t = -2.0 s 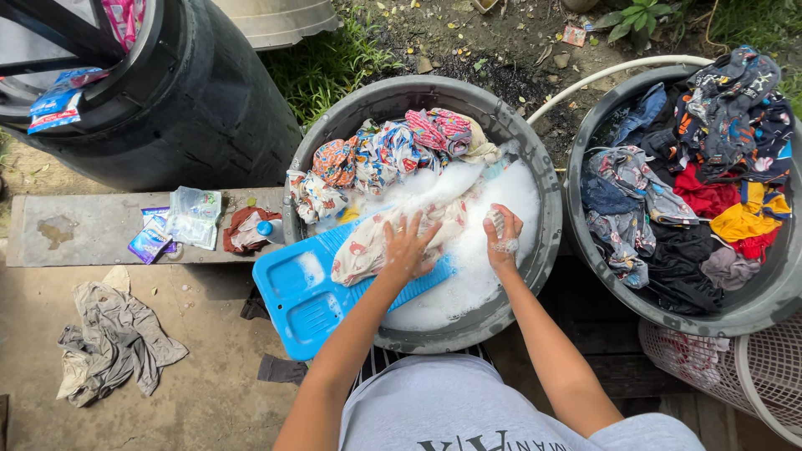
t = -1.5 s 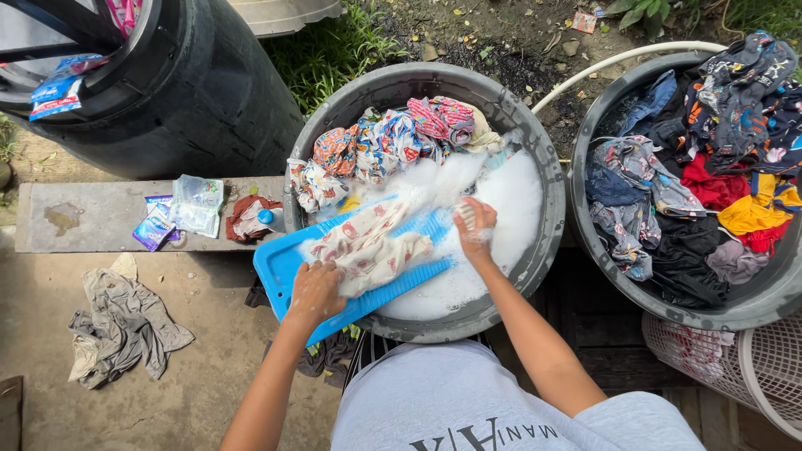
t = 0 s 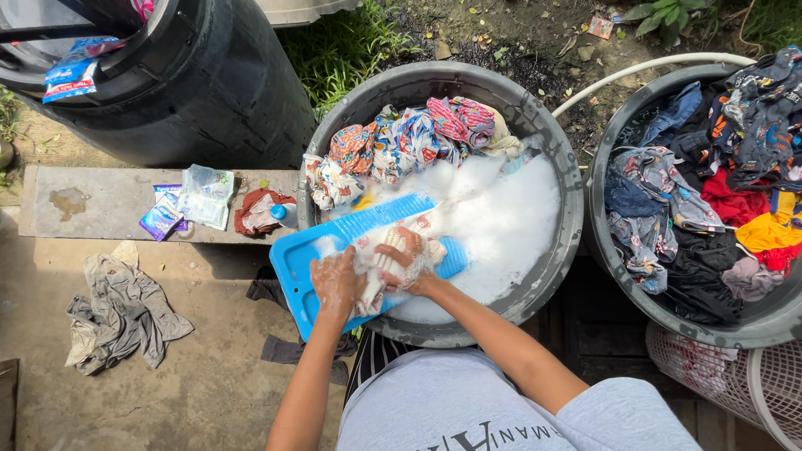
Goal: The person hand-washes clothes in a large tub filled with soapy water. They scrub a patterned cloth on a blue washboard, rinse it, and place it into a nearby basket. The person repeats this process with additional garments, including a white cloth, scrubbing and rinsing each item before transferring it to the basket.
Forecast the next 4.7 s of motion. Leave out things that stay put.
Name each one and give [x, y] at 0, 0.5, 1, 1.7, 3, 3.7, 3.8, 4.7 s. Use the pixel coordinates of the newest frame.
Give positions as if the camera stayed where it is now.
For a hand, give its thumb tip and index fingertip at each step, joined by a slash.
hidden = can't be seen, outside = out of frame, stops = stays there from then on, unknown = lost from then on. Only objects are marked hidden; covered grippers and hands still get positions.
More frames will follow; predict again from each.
white cloth with red pattern: [380, 266] [403, 263] [401, 256] [401, 248] [423, 240] [399, 258] [414, 248] [373, 270]
white ridged soap bar: [396, 243] [431, 173] [418, 148] stops
white scrub brush with purple bristles: hidden hidden hidden hidden [391, 245] [435, 213] [390, 247] [382, 242]
left hand: [364, 269]/[353, 248] [365, 271]/[361, 251] [370, 261]/[378, 246] [363, 261]/[361, 250] [385, 277]/[370, 257] [382, 279]/[369, 263] [384, 279]/[368, 265] [345, 270]/[340, 272]
right hand: [386, 268]/[386, 244] [418, 191]/[430, 163] [438, 250]/[450, 248] [479, 202]/[492, 197] [417, 261]/[416, 238] [437, 232]/[442, 212] [424, 245]/[427, 223] [398, 261]/[399, 238]

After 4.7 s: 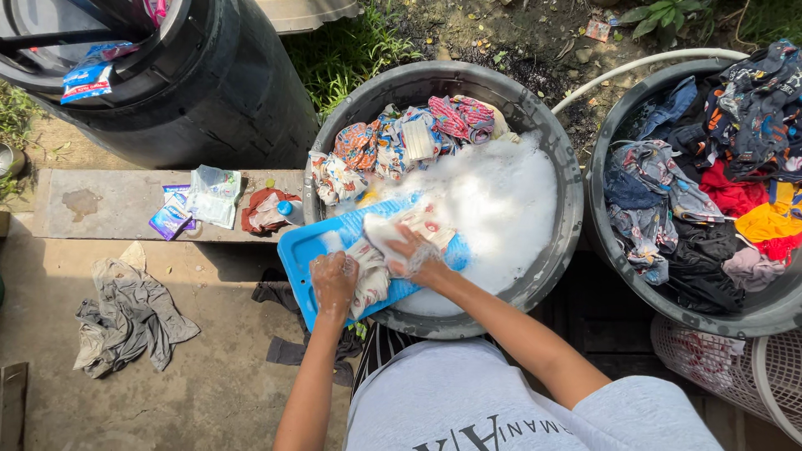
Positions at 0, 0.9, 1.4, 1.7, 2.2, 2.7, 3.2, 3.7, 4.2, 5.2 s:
white cloth with red pattern: [378, 261] [382, 263] [396, 256] [393, 261] [384, 231] [389, 239] [389, 245] [394, 253] [393, 247] [379, 246]
white scrub brush with purple bristles: [386, 236] [392, 236] [432, 209] [428, 216] [469, 192] [460, 204] [458, 207] [444, 216] [431, 210] [418, 223]
left hand: [351, 262]/[346, 263] [353, 264]/[346, 255] [374, 273]/[373, 254] [367, 277]/[371, 245] [370, 276]/[380, 267] [372, 300]/[377, 287] [374, 317]/[378, 305] [387, 299]/[383, 291] [375, 269]/[368, 253] [360, 256]/[346, 253]
right hand: [402, 254]/[403, 231] [408, 253]/[407, 231] [433, 221]/[445, 183] [434, 233]/[433, 197] [454, 212]/[477, 173] [444, 226]/[444, 206] [444, 233]/[444, 212] [437, 240]/[437, 218] [427, 234]/[423, 212] [423, 246]/[419, 222]

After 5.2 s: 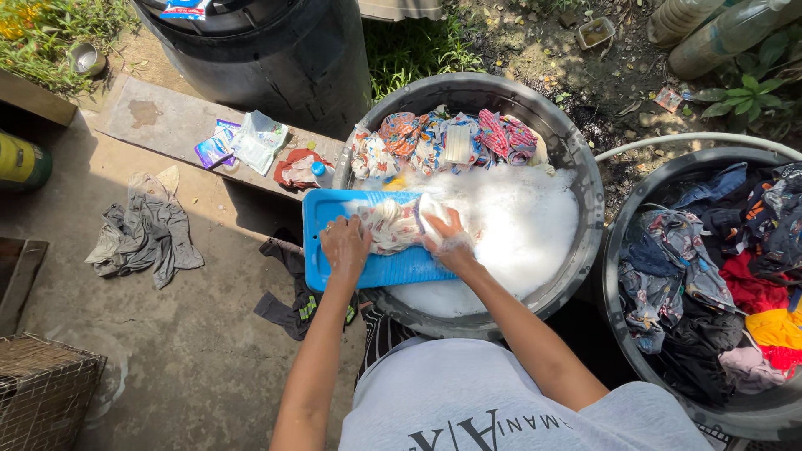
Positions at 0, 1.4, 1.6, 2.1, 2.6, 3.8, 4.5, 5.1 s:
white cloth with red pattern: [388, 227] [455, 182] [434, 165] [434, 185] [440, 157] [421, 217] [424, 209] [418, 222]
white scrub brush with purple bristles: [432, 218] [486, 213] [524, 201] [565, 199] [514, 188] [470, 217] [408, 236] [419, 206]
left hand: [368, 230]/[356, 223] [437, 175]/[458, 162] [420, 132]/[427, 128] [430, 168]/[423, 147] [411, 105]/[452, 116] [365, 254]/[360, 261] [363, 266]/[357, 255] [363, 261]/[359, 254]
right hand: [430, 241]/[433, 218] [474, 234]/[460, 221] [513, 217]/[513, 197] [549, 213]/[559, 193] [513, 197]/[512, 179] [452, 236]/[457, 211] [411, 260]/[407, 249] [416, 236]/[414, 213]

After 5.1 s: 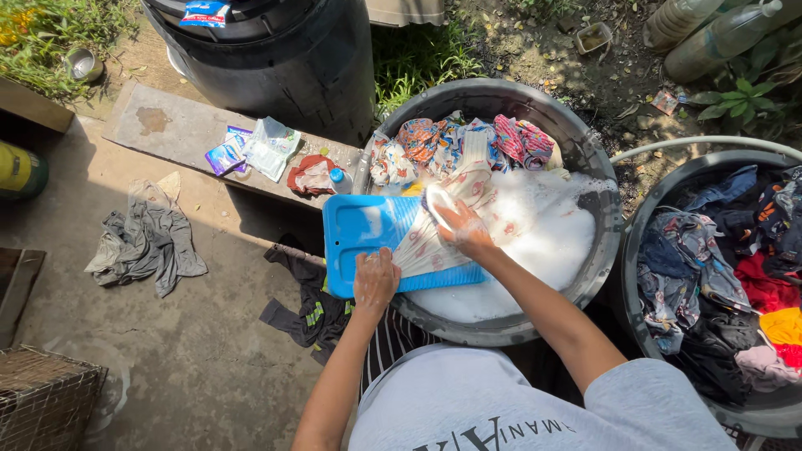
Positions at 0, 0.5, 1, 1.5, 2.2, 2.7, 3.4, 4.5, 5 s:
white cloth with red pattern: [445, 223] [465, 215] [461, 211] [437, 254] [450, 252] [496, 197] [580, 174] [455, 232] [477, 231]
white scrub brush with purple bristles: [442, 208] [417, 246] [457, 235] [457, 239] [488, 214] [556, 196] [726, 173] [511, 207] [539, 255]
left hand: [390, 263]/[387, 256] [398, 260]/[394, 254] [409, 253]/[404, 253] [409, 258]/[404, 264] [421, 267]/[418, 269] [516, 226]/[515, 214] [550, 199]/[550, 180] [409, 249]/[407, 232] [412, 257]/[417, 242]
right hand: [439, 237]/[437, 215] [436, 254]/[428, 231] [458, 259]/[454, 235] [460, 263]/[456, 238] [476, 242]/[473, 219] [519, 229]/[554, 188] [648, 189]/[722, 168] [498, 228]/[509, 197] [514, 262]/[532, 239]

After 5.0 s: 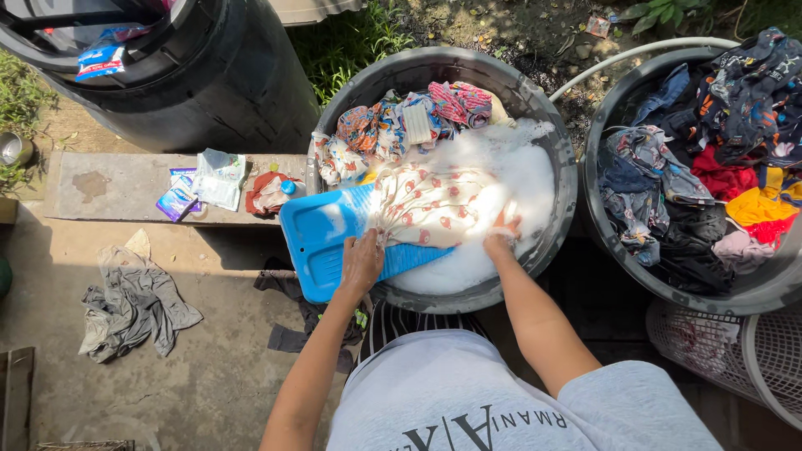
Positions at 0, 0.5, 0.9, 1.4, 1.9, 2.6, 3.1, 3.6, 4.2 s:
white cloth with red pattern: [432, 204] [417, 208] [395, 214] [410, 208] [406, 205] [404, 217] [401, 223] [412, 204] [411, 214]
white scrub brush with purple bristles: [505, 210] [385, 237] [424, 225] [387, 241] [403, 235] [438, 190] [421, 201] [403, 231] [425, 235]
left hand: [379, 246]/[378, 230] [362, 239]/[354, 222] [361, 243]/[353, 228] [361, 245]/[354, 235] [366, 247]/[361, 243] [375, 248]/[362, 247] [374, 245]/[365, 247] [374, 247]/[363, 242] [363, 247]/[350, 236]
right hand: [483, 224]/[494, 198] [401, 258]/[398, 230] [424, 244]/[420, 223] [402, 258]/[394, 237] [421, 250]/[411, 230] [434, 217]/[429, 196] [425, 221]/[418, 201] [423, 243]/[412, 222] [424, 257]/[416, 236]

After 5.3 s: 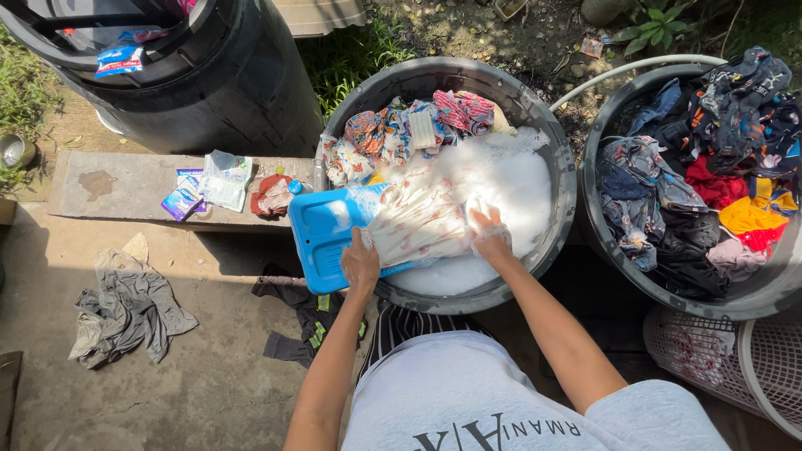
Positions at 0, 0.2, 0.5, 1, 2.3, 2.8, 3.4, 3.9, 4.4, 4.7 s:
white cloth with red pattern: [420, 219] [425, 212] [429, 219] [417, 231] [408, 234] [401, 234] [406, 222] [410, 217] [409, 220] [389, 236]
white scrub brush with purple bristles: [477, 214] [404, 242] [479, 201] [453, 201] [437, 191] [442, 213] [395, 254] [398, 244] [394, 235] [425, 211]
left hand: [372, 242]/[358, 230] [375, 246]/[364, 233] [391, 245]/[375, 230] [388, 249]/[370, 242] [372, 248]/[352, 243] [359, 242]/[356, 238] [348, 233]/[351, 226] [354, 229]/[355, 222] [343, 242]/[351, 237] [349, 245]/[353, 240]
right hand: [461, 233]/[462, 212] [423, 256]/[416, 233] [470, 216]/[473, 195] [448, 224]/[443, 206] [434, 211]/[430, 188] [436, 236]/[438, 213] [407, 272]/[403, 248] [413, 262]/[411, 237] [403, 252]/[396, 230] [416, 230]/[415, 207]

